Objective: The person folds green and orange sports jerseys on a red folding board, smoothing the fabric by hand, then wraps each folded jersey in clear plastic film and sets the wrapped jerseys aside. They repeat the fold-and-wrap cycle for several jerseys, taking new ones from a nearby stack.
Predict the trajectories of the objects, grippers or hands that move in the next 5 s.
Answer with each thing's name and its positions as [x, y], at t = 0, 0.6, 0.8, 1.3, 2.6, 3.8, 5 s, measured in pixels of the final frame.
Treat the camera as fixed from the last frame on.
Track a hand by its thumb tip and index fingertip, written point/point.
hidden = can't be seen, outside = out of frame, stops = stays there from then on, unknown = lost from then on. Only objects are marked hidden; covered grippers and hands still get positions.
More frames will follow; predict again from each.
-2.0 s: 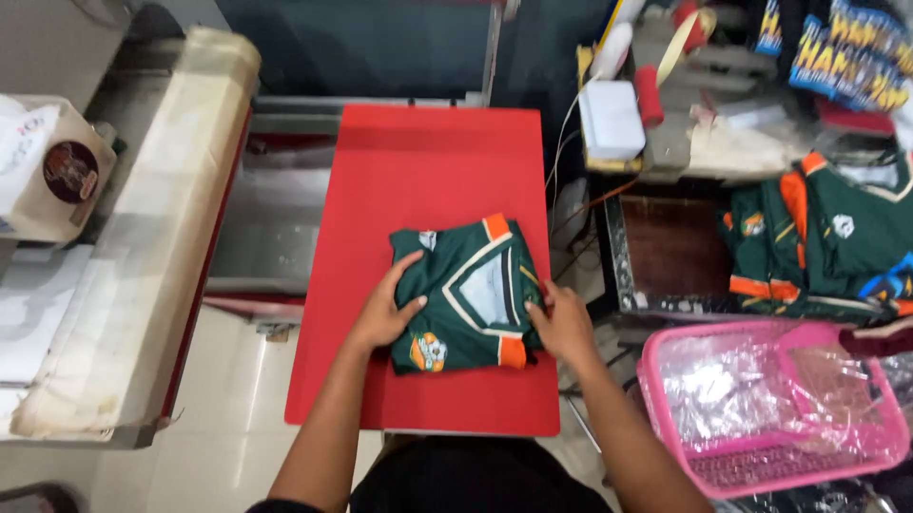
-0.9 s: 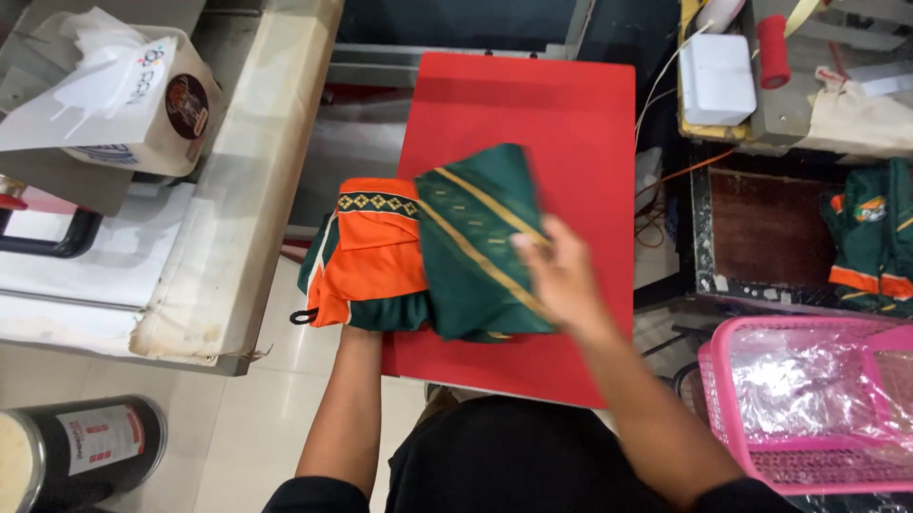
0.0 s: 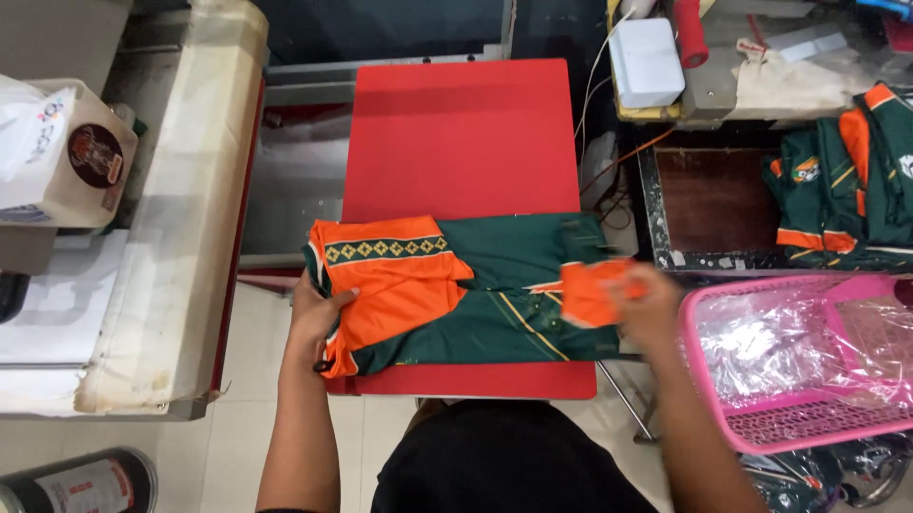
green and orange sports jersey with matching shorts: [464, 292] [453, 299] [453, 299] [466, 254] [460, 299] [434, 257] [434, 259]
left hand: [356, 291]/[341, 260] [374, 272]/[363, 239] [366, 262]/[367, 258] [403, 181]/[379, 135] outside/[374, 492] [319, 268]/[275, 238] [324, 320]/[279, 276]
right hand: [605, 284]/[619, 285] [600, 311]/[598, 292] [608, 298]/[604, 287] [590, 201]/[598, 159] [640, 438]/[645, 430] [615, 285]/[616, 258] [414, 330]/[387, 323]

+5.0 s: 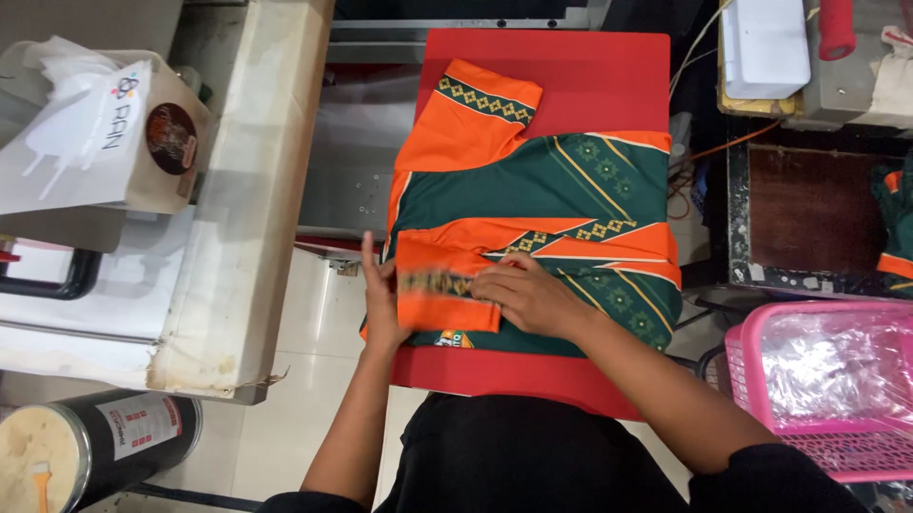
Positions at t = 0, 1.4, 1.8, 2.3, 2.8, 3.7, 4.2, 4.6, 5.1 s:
green and orange sports jersey with matching shorts: [525, 235] [511, 254] [499, 299] [507, 287] [503, 289] [510, 299] [512, 293] [498, 293] [490, 288]
left hand: [416, 281]/[381, 238] [382, 85]/[385, 77] [386, 342]/[397, 316] [396, 312]/[404, 307] [380, 277]/[371, 259] [470, 255]/[466, 221] [534, 267]/[584, 270] [558, 290]/[545, 249] [554, 340]/[566, 323]
right hand: [501, 299]/[478, 291] [714, 190]/[709, 185] [651, 363]/[651, 352] [490, 326]/[478, 315] [499, 297]/[510, 294] [654, 306]/[635, 300] [660, 314]/[660, 296] [611, 338]/[614, 303] [567, 251]/[571, 235]

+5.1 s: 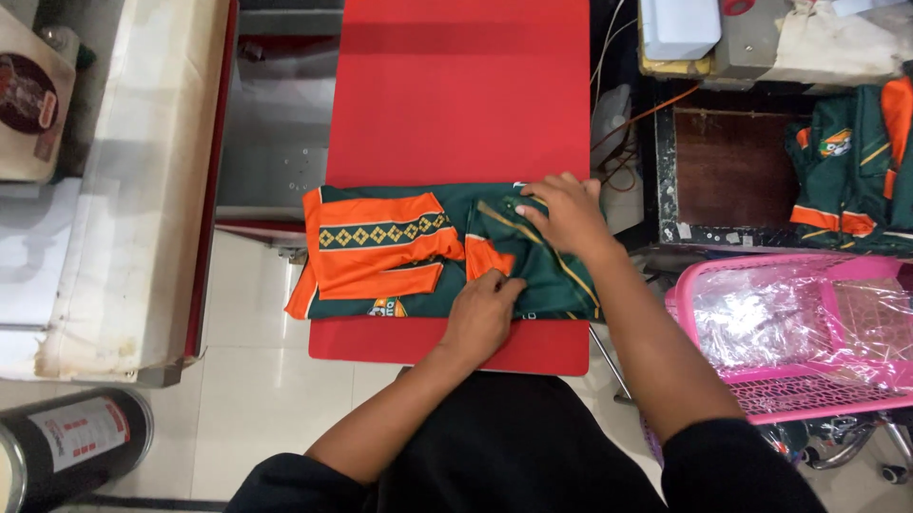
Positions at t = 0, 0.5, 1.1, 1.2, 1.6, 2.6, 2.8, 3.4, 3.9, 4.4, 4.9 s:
green and orange sports jersey with matching shorts: [449, 252] [452, 252] [507, 267] [521, 267] [443, 258] [480, 175] [473, 188] stops
clear plastic bag: hidden hidden hidden hidden hidden hidden hidden hidden hidden [736, 323] [768, 324]
left hand: [514, 297]/[524, 279] [552, 340]/[562, 297] [627, 330]/[680, 289] [644, 333]/[666, 294] [379, 307]/[357, 287] [426, 266]/[464, 241] [433, 247]/[440, 212] [493, 216]/[474, 173] [706, 416]/[711, 393] [678, 422]/[673, 410] [734, 389]/[702, 351]
right hand: [522, 210]/[525, 194] [537, 186]/[531, 179] [655, 233]/[656, 203] [665, 218]/[650, 194] [401, 184]/[420, 179] [562, 236]/[546, 213] [550, 213]/[563, 176] [560, 282]/[567, 244] [726, 413]/[728, 392] [701, 359]/[710, 334] [763, 390]/[757, 372]

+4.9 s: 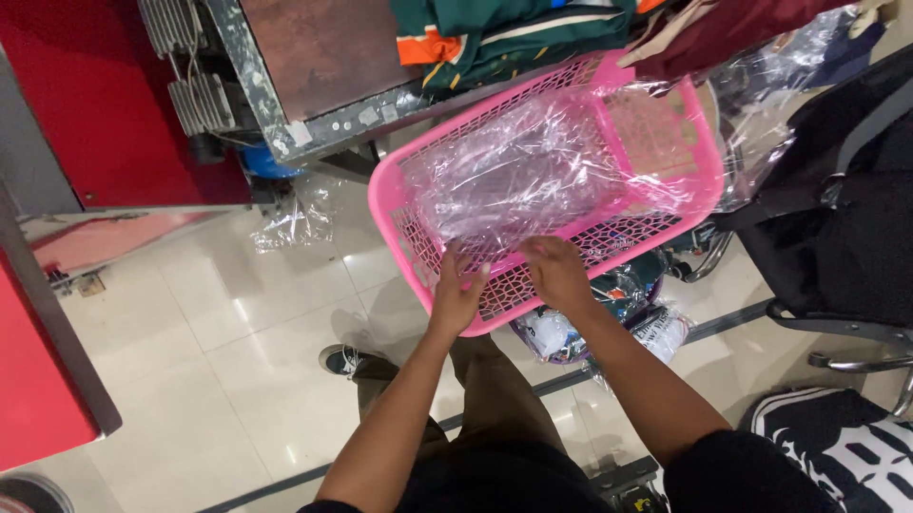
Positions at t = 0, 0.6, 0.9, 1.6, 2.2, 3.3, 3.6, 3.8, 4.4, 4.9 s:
clear plastic bag: [511, 178] [576, 169] [476, 349] outside outside outside outside outside outside outside
left hand: [491, 268]/[460, 235] [481, 272]/[452, 227] [398, 213]/[397, 195] outside outside outside outside outside outside outside
right hand: [522, 256]/[512, 239] [639, 199]/[645, 184] [483, 402]/[484, 398] [73, 277]/[67, 267] [95, 214]/[89, 213] [137, 289]/[125, 281] [113, 272]/[109, 225] [131, 262]/[131, 227] [78, 271]/[67, 253] [111, 262]/[117, 266]

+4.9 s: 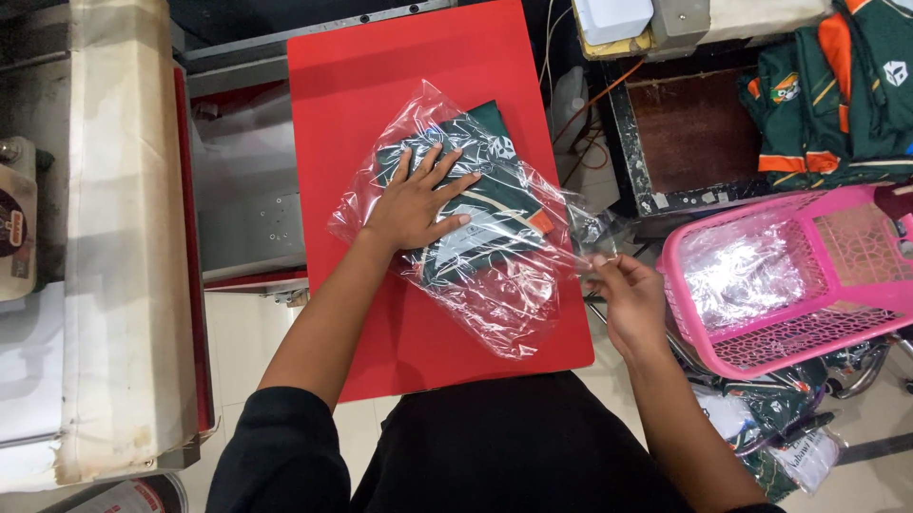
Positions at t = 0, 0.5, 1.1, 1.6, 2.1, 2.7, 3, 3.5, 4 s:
green and orange sports jersey with matching shorts: [465, 192] [465, 192] [465, 192] [518, 265] [558, 290] [541, 273] [550, 267] [617, 290] [603, 315]
clear plastic bag: [471, 224] [460, 230] [377, 166] [408, 176] [404, 188] stops
left hand: [470, 219]/[476, 177] [454, 221]/[466, 177] [424, 201]/[414, 155] [399, 225]/[440, 203] [490, 363]/[492, 344] [565, 345]/[565, 324] [413, 330]/[429, 301] [390, 307]/[379, 293] [358, 305]/[365, 295]
right hand: [597, 259]/[590, 262] [569, 275]/[568, 267] [548, 237]/[557, 219] [575, 293]/[567, 275] [625, 311]/[624, 288] [543, 383]/[548, 296] [578, 333]/[572, 284] [662, 335]/[668, 287] [651, 361]/[650, 312]

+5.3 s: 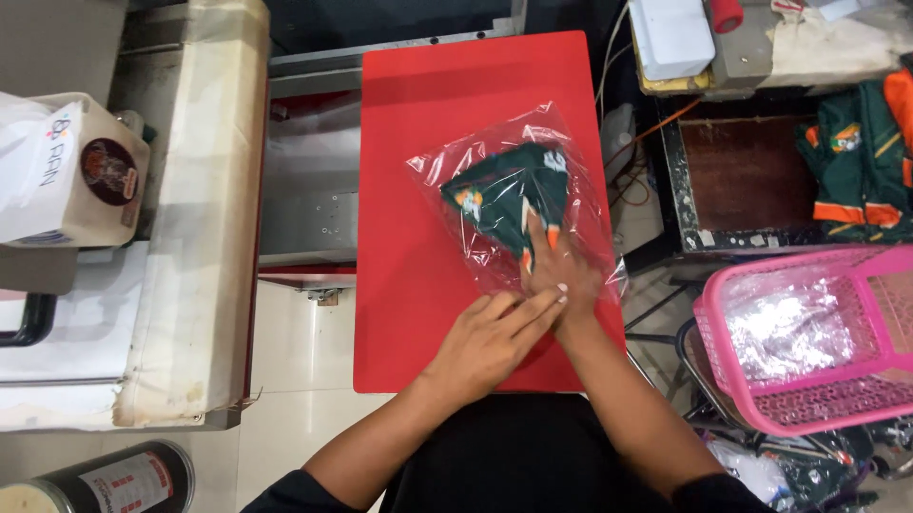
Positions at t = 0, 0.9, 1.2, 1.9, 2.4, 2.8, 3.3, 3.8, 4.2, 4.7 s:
green and orange sports jersey with matching shorts: [511, 200] [510, 180] [506, 177] [474, 135] [467, 159] [469, 164] [473, 206] stops
clear plastic bag: [519, 214] [510, 221] [515, 219] [499, 164] [492, 196] [495, 201] [489, 241] stops
left hand: [525, 337]/[558, 295] [497, 363]/[494, 347] [468, 253]/[470, 273] [620, 233]/[610, 220] [462, 330]/[459, 347] [443, 330]/[447, 343] [382, 328]/[363, 305] [475, 215]/[463, 175] [477, 275]/[464, 273] [413, 357]/[430, 342]
right hand: [526, 256]/[534, 210] [516, 245]/[521, 220] [495, 221]/[494, 179] [530, 211]/[514, 182] [627, 280]/[636, 269] [622, 273]/[627, 284] [637, 286]/[644, 265] [479, 212]/[481, 171] [508, 267]/[518, 255] [621, 320]/[595, 313]

